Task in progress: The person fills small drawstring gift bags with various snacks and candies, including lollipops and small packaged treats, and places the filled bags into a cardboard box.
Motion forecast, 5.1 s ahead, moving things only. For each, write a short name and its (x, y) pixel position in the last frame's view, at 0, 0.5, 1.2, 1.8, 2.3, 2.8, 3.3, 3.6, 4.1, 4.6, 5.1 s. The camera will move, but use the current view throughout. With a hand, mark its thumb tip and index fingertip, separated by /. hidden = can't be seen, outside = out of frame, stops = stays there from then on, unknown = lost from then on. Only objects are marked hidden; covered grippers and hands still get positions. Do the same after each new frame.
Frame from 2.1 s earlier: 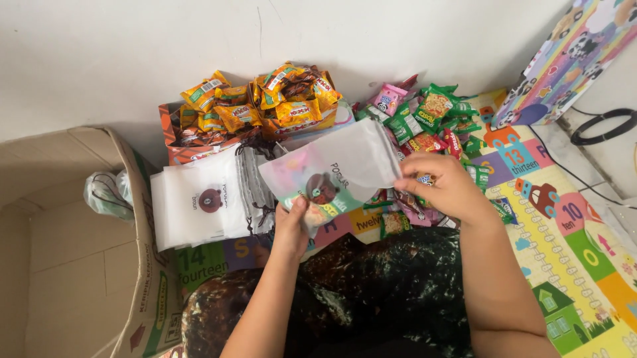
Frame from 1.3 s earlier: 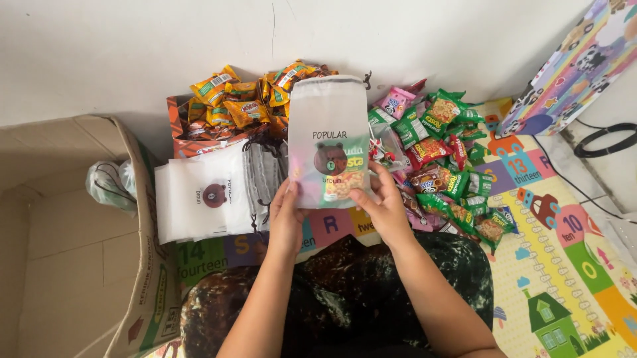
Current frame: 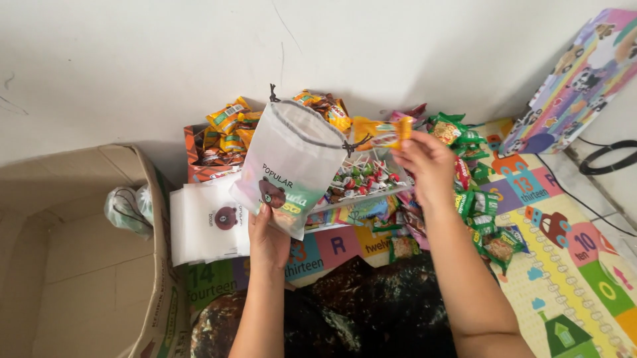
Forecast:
translucent bear drawstring bag with green snack: (291, 167) (340, 199) (366, 214) (369, 224) (366, 226) (346, 206) (324, 188) (303, 187) (320, 195) (316, 199) (363, 223)
yellow wrapped snack: (381, 132) (447, 166) (381, 200) (354, 208) (340, 211) (308, 205) (283, 196) (262, 197) (278, 200) (273, 201) (328, 211)
red lollipop with white stick: hidden hidden hidden hidden hidden hidden hidden hidden (399, 169) (449, 172) (407, 216)
left hand: (265, 199)/(260, 186) (309, 217)/(296, 197) (336, 230)/(319, 196) (343, 239)/(332, 208) (335, 220)/(331, 212) (319, 208)/(314, 204) (285, 198)/(285, 197) (255, 195)/(267, 191) (273, 201)/(284, 200) (266, 207)/(281, 200) (330, 218)/(322, 211)
right hand: (406, 142)/(409, 132) (477, 171)/(484, 161) (411, 204)/(408, 199) (398, 233)/(387, 214) (389, 232)/(369, 212) (418, 196)/(409, 184) (394, 188)/(395, 175) (386, 173)/(386, 168) (389, 170)/(394, 161) (453, 184)/(465, 161) (421, 223)/(414, 210)

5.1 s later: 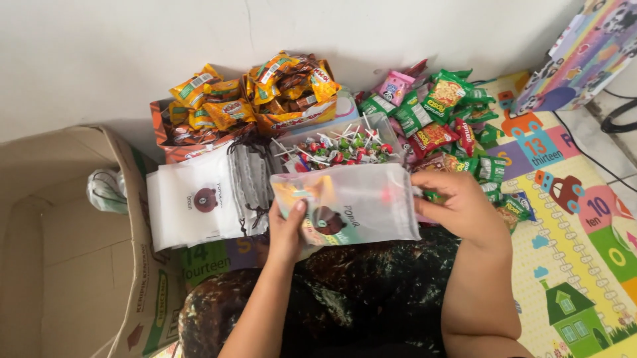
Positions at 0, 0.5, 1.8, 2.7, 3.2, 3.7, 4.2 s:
translucent bear drawstring bag with green snack: (344, 204) (350, 206) (345, 150) (335, 166) (335, 168) (335, 166) (340, 159)
red lollipop with white stick: (392, 196) (377, 190) hidden hidden hidden hidden hidden
left hand: (309, 199)/(302, 190) (316, 200)/(311, 193) (314, 196)/(269, 169) (319, 200)/(318, 184) (307, 196)/(303, 192) (296, 194)/(276, 190) (268, 190)/(270, 183)
right hand: (408, 203)/(401, 189) (372, 205)/(364, 191) (370, 173)/(373, 176) (369, 189)/(365, 188) (384, 205)/(383, 187) (382, 193)/(383, 187) (429, 157)/(421, 161)

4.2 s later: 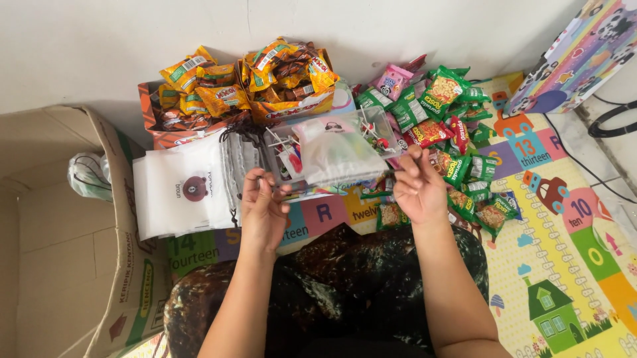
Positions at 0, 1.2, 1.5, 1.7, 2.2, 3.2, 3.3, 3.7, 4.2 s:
translucent bear drawstring bag with green snack: (336, 151) (329, 146) (329, 150) (330, 150) (350, 203) (309, 180) (320, 153) stops
left hand: (261, 180)/(263, 174) (284, 181)/(271, 204) (278, 179)/(273, 206) (304, 191)/(302, 197) (338, 215)/(320, 179) (281, 186)/(249, 158) (298, 200)/(246, 159) (315, 191)/(292, 164) (311, 188)/(295, 167)
right hand: (426, 153)/(418, 157) (375, 170)/(395, 183) (365, 172)/(374, 166) (354, 176)/(351, 159) (364, 174)/(365, 172) (341, 209)/(345, 169) (342, 191)/(356, 163) (335, 189)/(348, 156) (349, 179)/(355, 173)

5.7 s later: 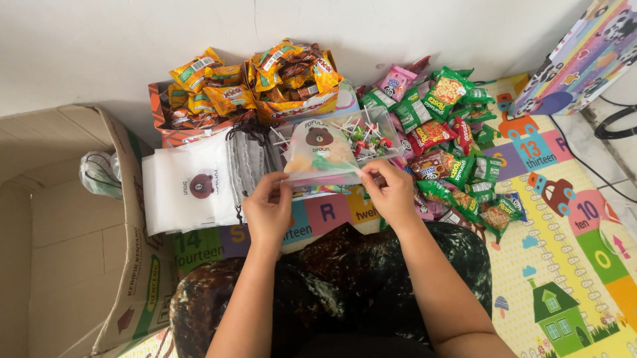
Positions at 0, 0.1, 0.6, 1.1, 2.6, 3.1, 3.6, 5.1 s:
translucent bear drawstring bag with green snack: (320, 151) (320, 150) (321, 152) (322, 156) (330, 166) (310, 184) outside (51, 187)
left hand: (282, 184)/(287, 179) (283, 185)/(288, 179) (291, 178)/(284, 183) (294, 183)/(281, 181) (326, 199)/(316, 185) (349, 209)/(292, 173) outside (82, 197)/(61, 203)
right hand: (359, 172)/(360, 172) (363, 171)/(363, 172) (358, 170)/(363, 171) (364, 168)/(367, 165) (335, 198)/(336, 182) (323, 208)/(339, 170) (327, 189)/(340, 150) (321, 189)/(329, 154)

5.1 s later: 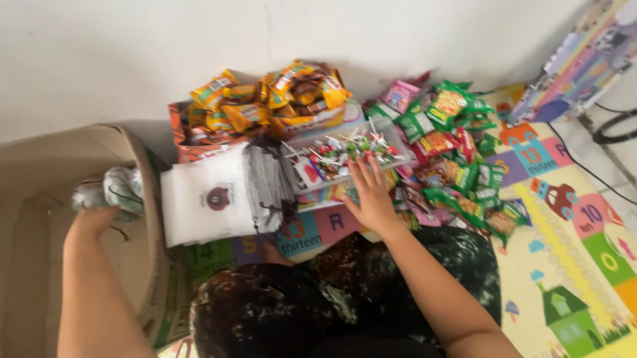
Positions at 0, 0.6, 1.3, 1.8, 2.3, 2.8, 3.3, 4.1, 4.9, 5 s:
translucent bear drawstring bag with green snack: (95, 195) (139, 188) stops
translucent bear drawstring bag: (215, 197) (215, 197) (215, 197) (223, 188) (228, 158) (333, 160) (333, 162) (352, 161) (323, 129) (324, 135)
red Garuda Rosta snack packet: (436, 144) (436, 144) (436, 144) (436, 144) (436, 144) (436, 144) (436, 144) (436, 144) (447, 140) (447, 134)
left hand: (122, 204)/(103, 209) (320, 192)/(323, 179) (313, 126)/(313, 114) (267, 176)/(248, 166) (256, 160)/(253, 158) (363, 186)/(364, 176) (345, 183)/(354, 174) (379, 203)/(384, 195) (328, 169)/(335, 159) (337, 174)/(344, 164)
right hand: (341, 194)/(348, 161) (366, 190)/(370, 160) (369, 179)/(368, 163) (364, 184)/(364, 160) (369, 176)/(367, 157) (372, 174)/(368, 171) (381, 179)/(377, 176) (369, 203)/(358, 186) (441, 147)/(448, 138) (435, 146)/(441, 137)

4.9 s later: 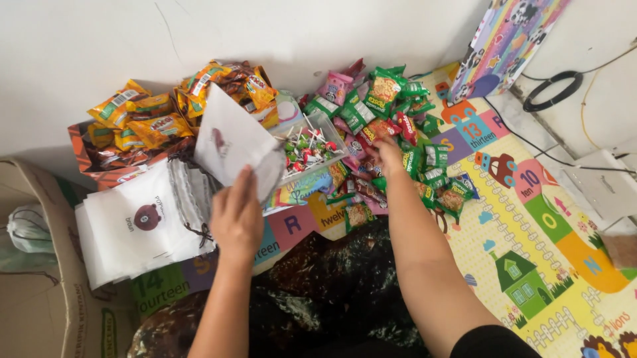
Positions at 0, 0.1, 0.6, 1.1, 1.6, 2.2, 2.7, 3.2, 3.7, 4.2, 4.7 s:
translucent bear drawstring bag: (238, 145) (241, 152) (243, 152) (251, 151) (245, 152) (256, 150) (290, 173) (305, 182) (302, 180) (281, 171) (129, 136)
red Garuda Rosta snack packet: (379, 132) (378, 127) (387, 110) (312, 176) (304, 191) (310, 191) (276, 170) (278, 182) (271, 194) (251, 192) (137, 182)
left hand: (247, 191)/(253, 178) (260, 193)/(266, 181) (261, 190)/(269, 177) (259, 194)/(259, 171) (271, 195)/(267, 170) (287, 206)/(291, 184) (337, 228)/(347, 215) (284, 197)/(271, 182) (284, 198)/(273, 187) (257, 196)/(248, 184) (138, 200)/(142, 186)
right hand: (376, 139)/(381, 129) (370, 140)/(374, 129) (378, 132)/(386, 128) (327, 193)/(337, 161) (311, 204)/(307, 184) (310, 196)/(303, 176) (321, 187)/(321, 178) (328, 190)/(326, 181) (334, 178)/(329, 168) (347, 166)/(341, 155) (322, 167)/(318, 152)

